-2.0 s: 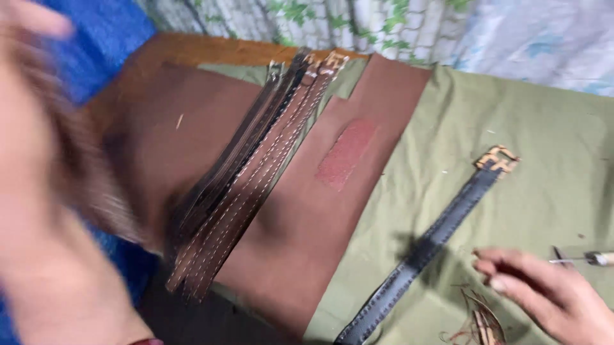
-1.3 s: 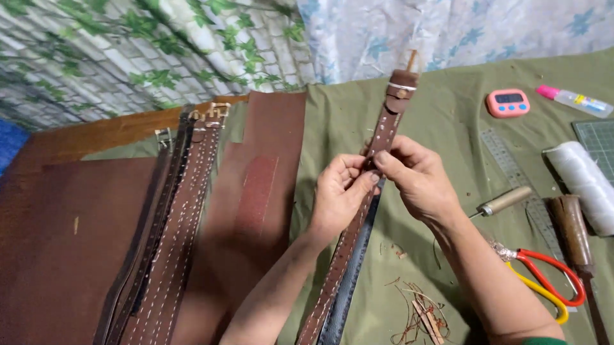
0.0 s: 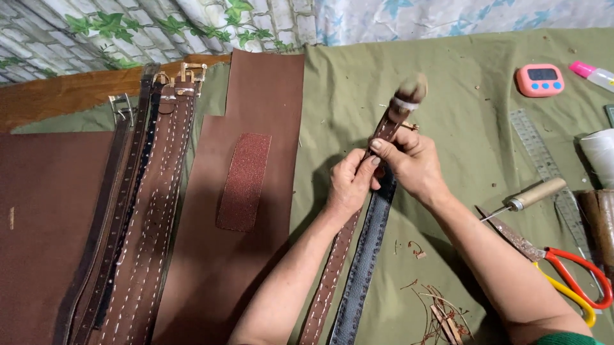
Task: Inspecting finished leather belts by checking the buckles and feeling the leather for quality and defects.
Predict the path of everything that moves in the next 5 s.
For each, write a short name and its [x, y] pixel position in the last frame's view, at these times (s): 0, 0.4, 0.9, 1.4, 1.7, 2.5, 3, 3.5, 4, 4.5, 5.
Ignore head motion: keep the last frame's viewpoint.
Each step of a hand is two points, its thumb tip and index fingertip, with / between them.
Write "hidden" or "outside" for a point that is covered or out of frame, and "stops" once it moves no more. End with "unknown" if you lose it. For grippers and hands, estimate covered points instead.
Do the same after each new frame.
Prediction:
brown leather belt with white stitching: [346, 226] [357, 201] [369, 171] [367, 184] [379, 155] [388, 147] [396, 135] [405, 118] [419, 107] [410, 113] [404, 127]
left hand: [377, 155]/[379, 165] [379, 161]/[381, 165] [381, 165]/[380, 170] [382, 163]/[383, 174] [379, 164]/[384, 166] [385, 166]/[386, 169] [385, 173]/[382, 167] [384, 173]/[382, 166] [384, 177]/[380, 170] [383, 170]/[382, 168] [381, 178]/[378, 173]
right hand: [373, 142]/[377, 150] [381, 133]/[384, 143] [388, 126]/[391, 133] [377, 136]/[381, 145] [391, 121]/[390, 133] [384, 126]/[385, 134] [392, 122]/[395, 132] [390, 128]/[391, 133] [406, 110]/[403, 118] [388, 129]/[389, 134] [405, 118]/[399, 125]

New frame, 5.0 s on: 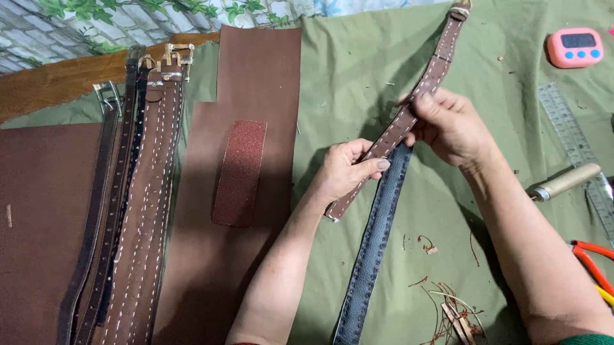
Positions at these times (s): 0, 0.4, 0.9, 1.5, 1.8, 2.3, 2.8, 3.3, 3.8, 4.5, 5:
brown leather belt with white stitching: [413, 107] [414, 103] [412, 102] [415, 100] [415, 103] [413, 101] [423, 100] [416, 102] [418, 104] [428, 90] [411, 102]
left hand: [387, 165]/[384, 159] [389, 164]/[385, 159] [383, 174]/[372, 166] [370, 166]/[369, 159] [355, 134]/[374, 152] [357, 141]/[370, 155] [359, 146]/[370, 154] [358, 139]/[380, 147] [371, 168]/[366, 145] [372, 156]/[373, 151] [377, 154]/[374, 146]
right hand: [414, 96]/[407, 105] [395, 112]/[395, 118] [388, 120]/[384, 130] [386, 120]/[381, 123] [384, 121]/[380, 125] [388, 119]/[382, 118] [397, 106]/[390, 107] [399, 104]/[399, 106] [400, 116]/[403, 100] [402, 103]/[409, 102] [392, 116]/[393, 106]

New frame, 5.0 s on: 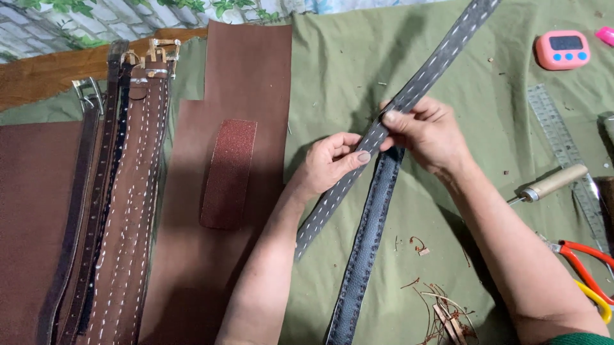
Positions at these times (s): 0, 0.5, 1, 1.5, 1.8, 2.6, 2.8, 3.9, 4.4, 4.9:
brown leather belt with white stitching: [401, 103] [395, 118] [340, 203] [343, 203] [345, 208] [348, 208] [349, 206] [341, 191] [342, 188] [337, 186]
left hand: [367, 156]/[365, 148] [363, 153]/[365, 147] [347, 128]/[349, 128] [370, 145]/[361, 152] [373, 150]/[365, 155] [376, 154]/[366, 161] [378, 156]/[368, 162] [360, 139]/[371, 139] [361, 139]/[366, 134] [359, 139]/[362, 132]
right hand: [383, 117]/[383, 107] [402, 98]/[399, 93] [344, 166]/[345, 165] [370, 123]/[368, 102] [366, 125]/[364, 115] [390, 106]/[383, 101] [392, 105]/[385, 104] [376, 119]/[376, 98] [374, 125]/[375, 100] [375, 128]/[374, 99]

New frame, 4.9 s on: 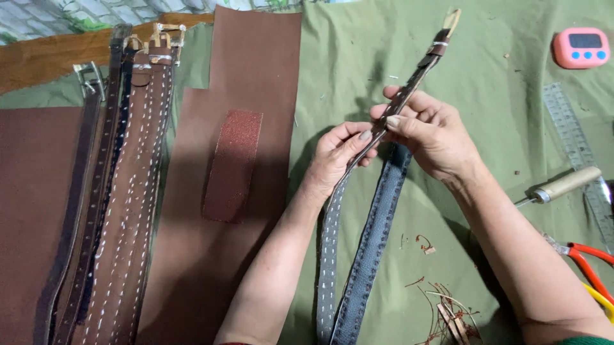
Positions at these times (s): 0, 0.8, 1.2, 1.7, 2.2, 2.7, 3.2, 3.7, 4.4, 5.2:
brown leather belt with white stitching: [343, 180] [377, 177] [376, 174] [380, 159] [392, 138] [391, 129] [401, 113] [426, 92] [430, 89] [428, 85]
left hand: [368, 133]/[370, 126] [381, 145]/[377, 144] [397, 163]/[387, 163] [395, 163]/[381, 165] [391, 167]/[383, 167] [382, 155]/[376, 159] [383, 167]/[372, 166] [386, 175]/[378, 170] [380, 150]/[384, 140] [374, 142]/[376, 137]
right hand: [386, 122]/[385, 92] [383, 118]/[384, 108] [386, 111]/[389, 105] [385, 111]/[385, 109] [406, 95]/[407, 90] [398, 103]/[401, 103] [397, 104]/[398, 100] [420, 83]/[421, 85] [428, 84]/[429, 70] [418, 91]/[422, 72]

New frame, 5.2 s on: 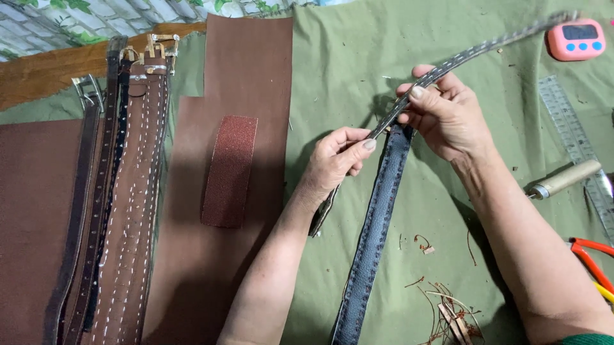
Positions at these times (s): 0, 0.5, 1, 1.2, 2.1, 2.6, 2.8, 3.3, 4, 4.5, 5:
brown leather belt with white stitching: [422, 84] [433, 81] [433, 85] [429, 93] [414, 104] [418, 102] [421, 100] [423, 118] [460, 217] [447, 258] [437, 276]
left hand: [371, 143]/[372, 139] [368, 139]/[375, 146] [381, 156]/[380, 155] [380, 159]/[379, 162] [358, 167]/[355, 169] [352, 176]/[350, 176] [351, 181]/[348, 176] [358, 211]/[357, 199] [373, 308]/[377, 280] [382, 344]/[392, 322] outside
right hand: [413, 91]/[416, 72] [414, 92]/[416, 83] [412, 89]/[409, 87] [400, 111]/[398, 106] [394, 107]/[391, 108] [393, 107]/[392, 109] [394, 103]/[395, 108] [399, 116]/[393, 121] [427, 302]/[413, 290] [425, 343]/[407, 326] outside

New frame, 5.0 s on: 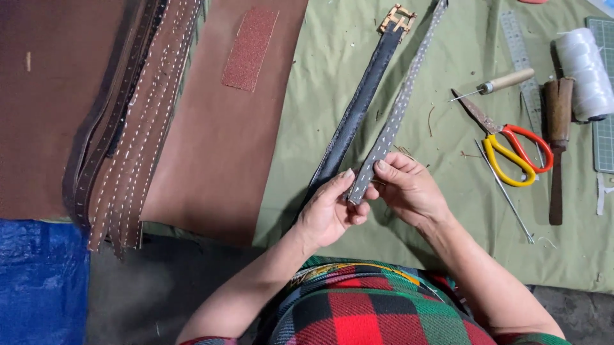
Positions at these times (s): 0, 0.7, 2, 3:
brown leather belt with white stitching: [400, 103] [387, 105] [396, 122] [389, 156]
left hand: [352, 175]/[364, 176] [358, 200]/[354, 185] [356, 182]/[353, 174] [377, 164]/[374, 175]
right hand: [377, 163]/[375, 164] [364, 176]/[362, 171] [355, 192]/[351, 183] [356, 193]/[354, 195]

